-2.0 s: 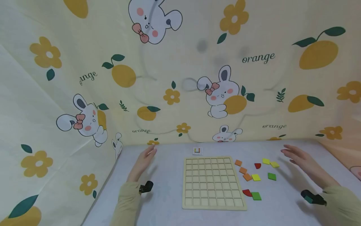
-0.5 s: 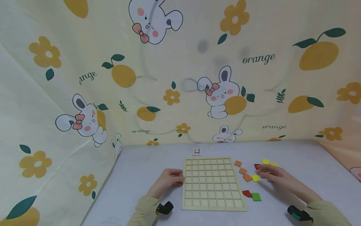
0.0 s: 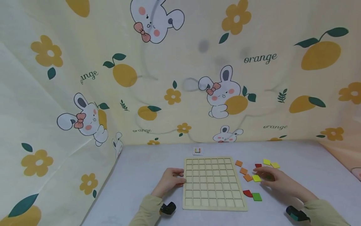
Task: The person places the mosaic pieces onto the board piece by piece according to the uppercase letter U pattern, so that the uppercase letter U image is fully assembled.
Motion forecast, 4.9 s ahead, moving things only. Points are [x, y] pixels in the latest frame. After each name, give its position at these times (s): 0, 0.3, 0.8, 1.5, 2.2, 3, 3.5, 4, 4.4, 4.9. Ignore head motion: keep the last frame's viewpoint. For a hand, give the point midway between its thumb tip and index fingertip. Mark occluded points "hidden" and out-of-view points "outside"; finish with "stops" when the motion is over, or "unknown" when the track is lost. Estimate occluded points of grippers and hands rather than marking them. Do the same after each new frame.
yellow square tile: [256, 178] [256, 178] [255, 175] [225, 157] [200, 166] [196, 166] stops
right hand: [259, 177] [258, 178] [256, 177] [228, 159] [203, 166] [199, 165] [202, 164] [235, 155] [260, 158] [275, 165]

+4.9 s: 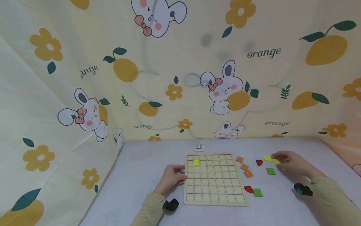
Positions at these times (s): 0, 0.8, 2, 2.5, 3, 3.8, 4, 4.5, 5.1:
yellow square tile: [276, 161] [280, 163] [207, 166] [199, 167] stops
right hand: [276, 162] [280, 163] [210, 165] [202, 167] [200, 167] [202, 165] [209, 161] [243, 152] [269, 157]

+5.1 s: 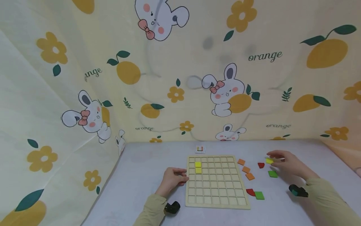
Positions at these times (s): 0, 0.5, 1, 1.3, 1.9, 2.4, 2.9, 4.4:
yellow square tile: [270, 161] [269, 161] [269, 161] [270, 161] [268, 159] [249, 155] [226, 159] [198, 176]
right hand: [270, 160] [271, 162] [272, 162] [272, 162] [270, 160] [250, 155] [228, 160] [201, 176]

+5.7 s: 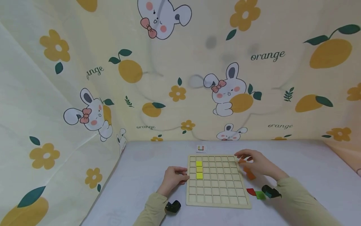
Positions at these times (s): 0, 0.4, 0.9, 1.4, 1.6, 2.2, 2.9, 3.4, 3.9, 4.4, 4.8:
red quarter-circle tile: [262, 165] [262, 165] [262, 165] [263, 166] [263, 167] [265, 167] [251, 159] [217, 173] [202, 179] [200, 182] [200, 183]
right hand: [240, 159] [258, 162] [263, 166] [264, 167] [264, 167] [266, 168] [254, 158] [221, 170] [206, 177] [204, 179] [204, 181]

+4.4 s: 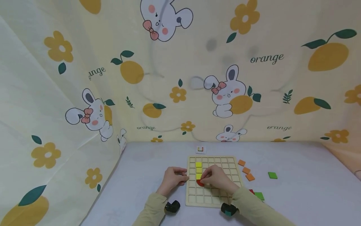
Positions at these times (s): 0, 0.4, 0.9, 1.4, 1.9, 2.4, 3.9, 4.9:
green square tile: [259, 196] [259, 196] [259, 196] [259, 196] [259, 196] [259, 196] [259, 195] [226, 177]
right hand: [204, 180] [204, 182] [204, 182] [204, 182] [219, 179] [250, 183] [261, 194] [229, 177]

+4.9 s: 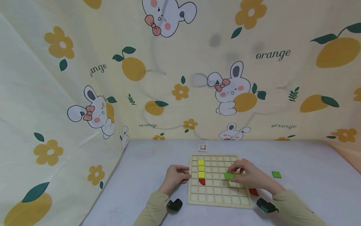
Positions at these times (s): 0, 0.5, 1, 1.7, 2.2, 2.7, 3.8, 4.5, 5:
green square tile: [228, 176] [211, 183] stops
green square tile: [276, 175] [276, 175] [276, 175] [276, 175] [276, 175] hidden [277, 174] [277, 174] [267, 167]
right hand: [232, 176] [215, 182] [213, 182] [212, 181] [221, 178] [256, 170] [279, 174] [279, 175] [270, 168]

